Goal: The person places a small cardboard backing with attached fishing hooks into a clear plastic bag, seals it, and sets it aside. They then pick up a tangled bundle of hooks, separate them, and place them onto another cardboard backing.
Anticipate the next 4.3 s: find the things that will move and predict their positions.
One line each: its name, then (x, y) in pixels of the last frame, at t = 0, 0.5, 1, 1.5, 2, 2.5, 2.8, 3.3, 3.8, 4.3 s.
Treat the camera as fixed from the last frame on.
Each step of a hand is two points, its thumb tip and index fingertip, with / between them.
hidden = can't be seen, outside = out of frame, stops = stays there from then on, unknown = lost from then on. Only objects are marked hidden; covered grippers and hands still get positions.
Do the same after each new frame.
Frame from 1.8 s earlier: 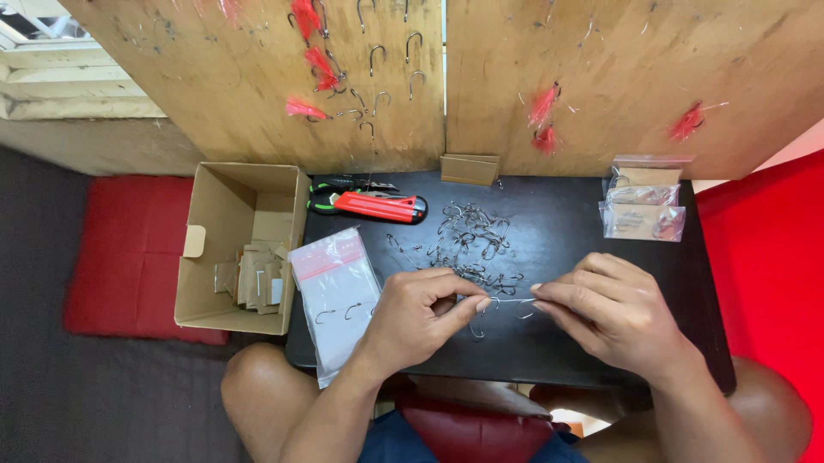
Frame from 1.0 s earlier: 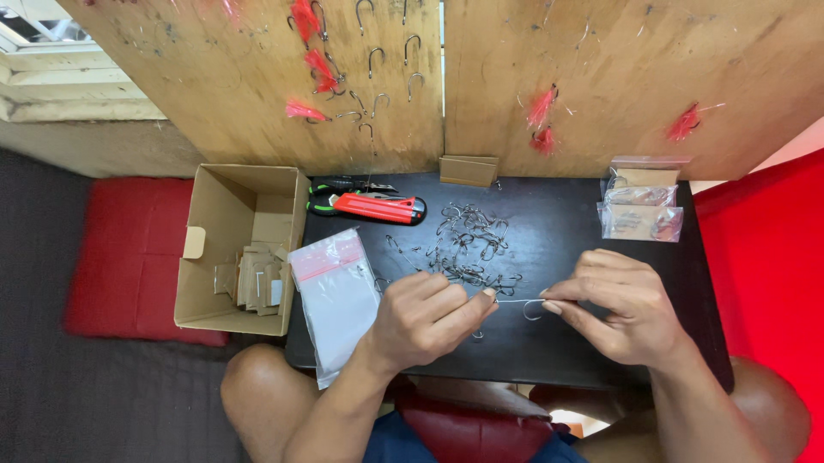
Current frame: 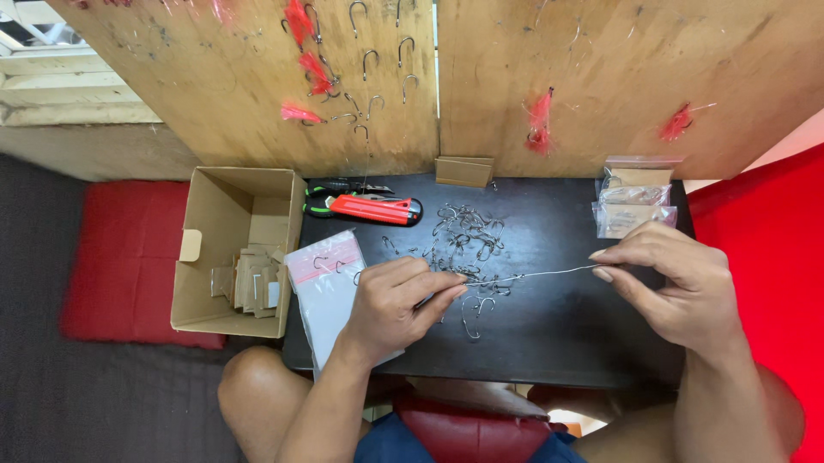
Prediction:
fishing line rig with hooks: (489, 282) (488, 271) (486, 271) (486, 269) (495, 271) (500, 283) (492, 283) (450, 238) (474, 176) (502, 235)
left hand: (463, 285)/(461, 281) (451, 276)/(451, 272) (449, 276)/(447, 273) (447, 275)/(447, 272) (460, 279)/(469, 274) (484, 289)/(489, 282) (489, 298)/(493, 263) (355, 244)/(398, 240) (381, 256)/(411, 248) (387, 260)/(413, 276)
right hand: (595, 268)/(598, 259) (595, 264)/(597, 257) (600, 262)/(601, 259) (596, 258)/(596, 256) (595, 237)/(589, 212) (527, 292)/(519, 264) (510, 287)/(501, 284) (485, 233)/(473, 232) (579, 161)/(574, 153) (641, 229)/(635, 233)

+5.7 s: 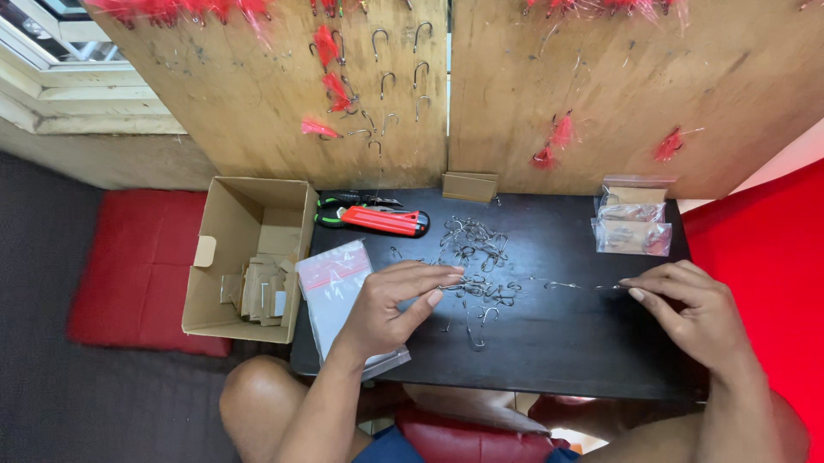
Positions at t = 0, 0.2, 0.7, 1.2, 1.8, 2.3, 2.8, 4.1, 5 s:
fishing line rig with hooks: (534, 280) (539, 286) (528, 303) (492, 294) (504, 300) (548, 273) (569, 259) stops
small brown cardboard backing: (469, 189) (469, 189) (469, 189) (469, 189) (469, 189) (469, 189) (483, 189) (483, 189) (471, 209)
left hand: (440, 294)/(459, 284) (436, 289)/(455, 285) (462, 300)/(480, 295) (462, 295)/(470, 286) (474, 302)/(482, 289) (474, 198)/(472, 187) (467, 185)/(469, 180) (472, 183)/(469, 183) (467, 194)/(466, 186)
right hand: (634, 293)/(625, 285) (628, 298)/(618, 283) (577, 303)/(572, 287) (511, 302)/(506, 301) (522, 308)/(517, 306) (555, 285)/(547, 274) (577, 270)/(569, 259) stops

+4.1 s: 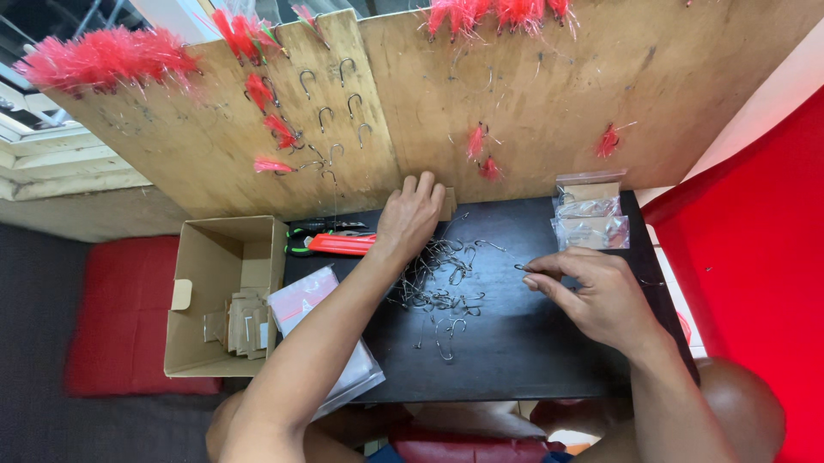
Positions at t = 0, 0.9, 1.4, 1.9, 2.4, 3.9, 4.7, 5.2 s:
fishing line rig with hooks: (524, 269) (523, 267) (525, 266) (526, 266) (526, 267) (460, 316) (454, 320) (448, 322)
small brown cardboard backing: (445, 205) (437, 224) (435, 224) (437, 224) (437, 226) (449, 292) stops
left hand: (435, 199)/(431, 200) (432, 210)/(430, 203) (422, 200)/(422, 200) (423, 229)/(421, 227) (423, 229)/(422, 227) (444, 304)/(429, 288) (427, 297)/(421, 269) (423, 295)/(421, 277)
right hand: (530, 277)/(524, 267) (530, 277)/(526, 268) (534, 278)/(528, 268) (534, 278)/(526, 269) (533, 279)/(527, 269) (463, 330)/(468, 320) (462, 324)/(458, 310) (456, 327)/(456, 322)

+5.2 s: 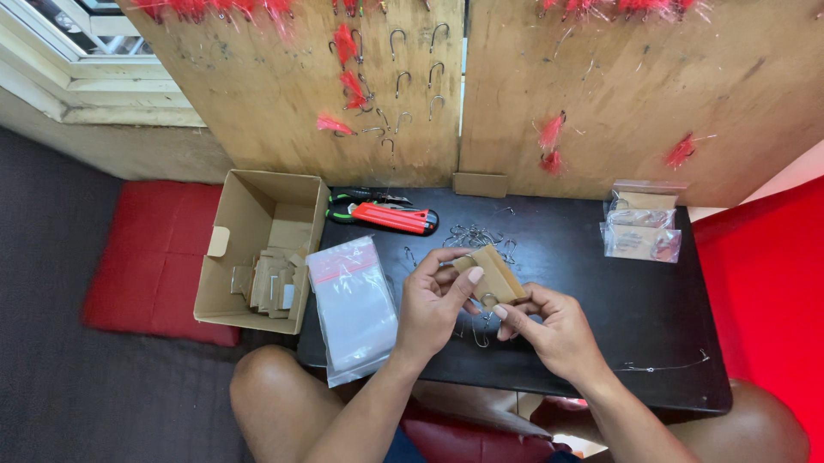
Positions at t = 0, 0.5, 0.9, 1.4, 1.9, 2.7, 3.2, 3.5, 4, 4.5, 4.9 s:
fishing line rig with hooks: (493, 304) (497, 304) (491, 298) (493, 309) (495, 310) (522, 286) (517, 282) (517, 282) (512, 291) stops
small brown cardboard backing: (491, 275) (493, 272) (475, 257) (473, 257) (476, 268) (514, 323) (510, 316) (511, 315) (508, 315) (511, 324) (513, 320)
left hand: (477, 272)/(473, 255) (499, 283)/(496, 272) (488, 265)/(478, 263) (479, 264)/(473, 259) (480, 270)/(477, 265) (517, 336)/(511, 327) (509, 328)/(506, 314) (516, 329)/(509, 312) (504, 329)/(499, 314) (508, 334)/(500, 319) (510, 319)/(501, 315)
right hand: (498, 310)/(496, 306) (501, 306)/(501, 311) (497, 307)/(493, 298) (500, 322)/(494, 309) (518, 325)/(510, 317) (534, 279)/(529, 281) (529, 273)/(526, 272) (530, 269)/(527, 270) (531, 287)/(524, 279) (511, 300)/(513, 281) (510, 296)/(510, 274)

